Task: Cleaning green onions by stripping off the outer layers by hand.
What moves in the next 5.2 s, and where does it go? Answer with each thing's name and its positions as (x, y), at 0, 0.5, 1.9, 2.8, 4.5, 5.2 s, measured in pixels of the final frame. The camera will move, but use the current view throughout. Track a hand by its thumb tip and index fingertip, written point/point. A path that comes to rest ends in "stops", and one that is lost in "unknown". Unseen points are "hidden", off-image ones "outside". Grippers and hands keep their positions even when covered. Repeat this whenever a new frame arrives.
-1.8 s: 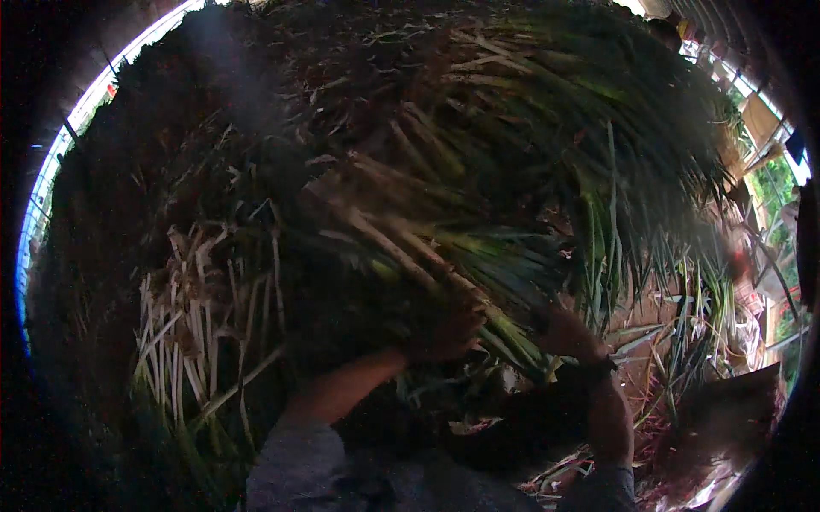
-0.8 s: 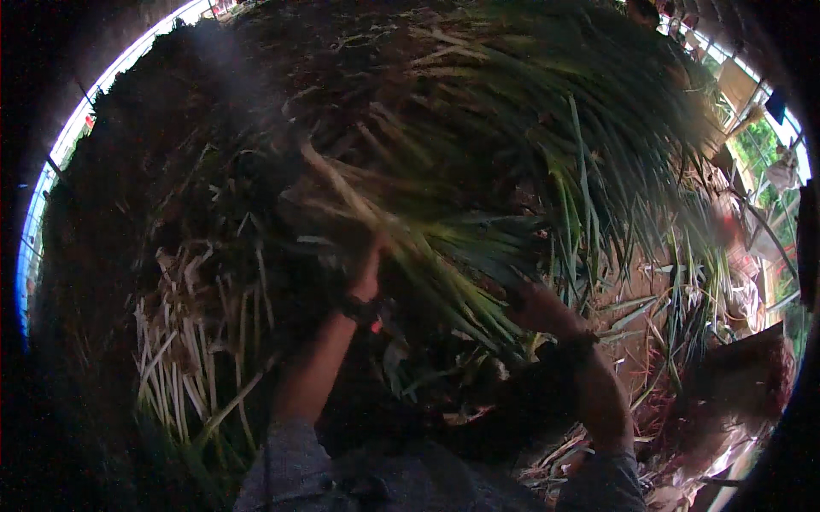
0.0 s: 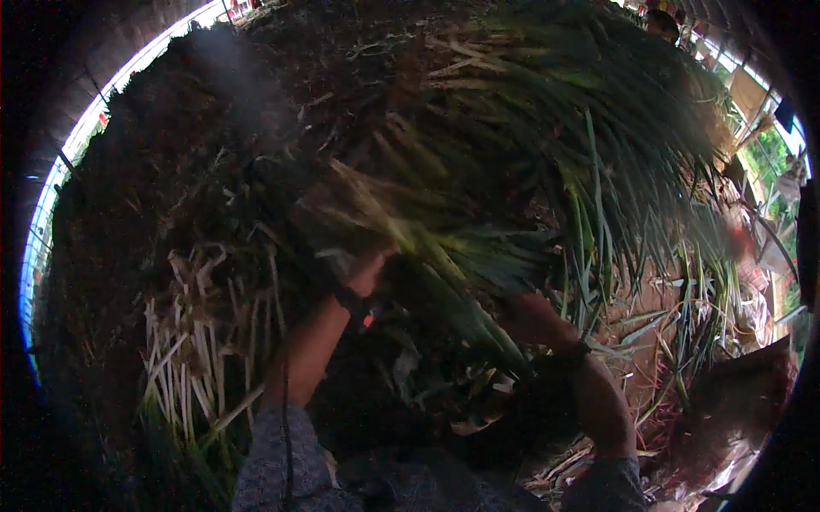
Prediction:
green onion with long white stalk: (413, 243) (403, 235) (398, 239) (425, 260) (439, 272) (426, 274)
small dark hand tool: (506, 308) (492, 297) (507, 309) (514, 325) (489, 258) (477, 277)
left hand: (397, 244)/(397, 237) (385, 236)/(389, 219) (393, 252)/(386, 234) (412, 250)/(408, 245) (438, 262)/(438, 255) (419, 253)/(424, 253)
right hand: (501, 317)/(497, 297) (486, 312)/(484, 284) (497, 314)/(495, 301) (509, 334)/(510, 325) (478, 273)/(482, 251) (478, 284)/(480, 269)

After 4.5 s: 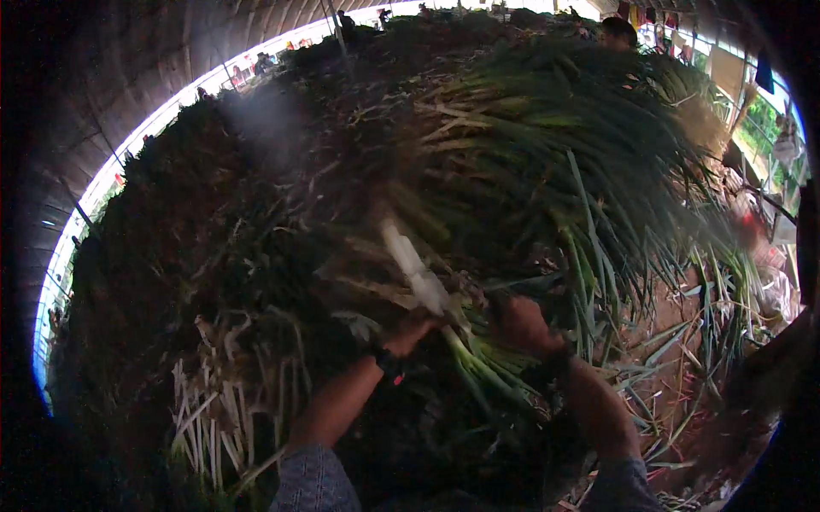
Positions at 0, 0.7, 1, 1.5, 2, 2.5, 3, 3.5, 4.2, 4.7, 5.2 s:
green onion with long white stalk: (448, 328) (437, 330) (444, 327) (445, 330) (447, 326) (300, 288) (93, 221) hidden hidden hidden hidden
green onion with long white stalk: hidden hidden hidden hidden hidden (416, 371) (416, 371) (416, 371) (448, 328) (452, 319) (444, 313)
small dark hand tool: (495, 308) (485, 328) (495, 322) (483, 314) (497, 316) (509, 349) (525, 351) (538, 353) (544, 352) (513, 326) (514, 323)
left hand: (446, 319)/(446, 312) (429, 312)/(434, 311) (438, 307)/(442, 308) (440, 314)/(445, 313) (450, 315)/(452, 314) (287, 259)/(276, 248) (121, 255)/(121, 257) (353, 319)/(358, 319) (417, 294)/(423, 287) (430, 290)/(429, 282) (404, 288)/(411, 279)
right hand: (486, 324)/(487, 303) (486, 334)/(488, 320) (487, 331)/(488, 312) (483, 322)/(483, 304) (491, 327)/(497, 315) (511, 361)/(508, 345) (559, 354)/(550, 338) (540, 362)/(533, 350) (547, 363)/(549, 351) (517, 333)/(515, 317) (509, 330)/(506, 317)

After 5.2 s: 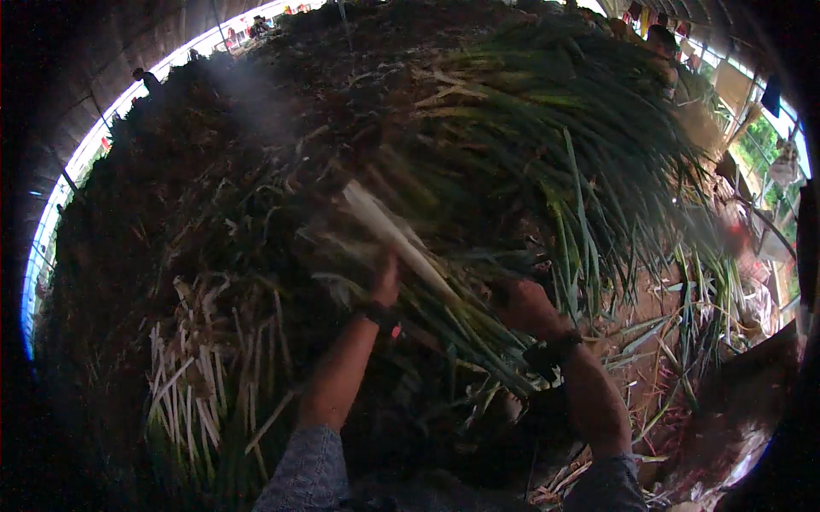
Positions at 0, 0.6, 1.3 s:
green onion with long white stalk: (432, 275) (441, 286) (445, 286)
small dark hand tool: (500, 294) (518, 320) (504, 301)
left hand: (389, 252)/(396, 244) (403, 254)/(388, 235) (406, 245)/(394, 240)
right hand: (494, 301)/(492, 288) (515, 326)/(519, 317) (492, 305)/(496, 293)

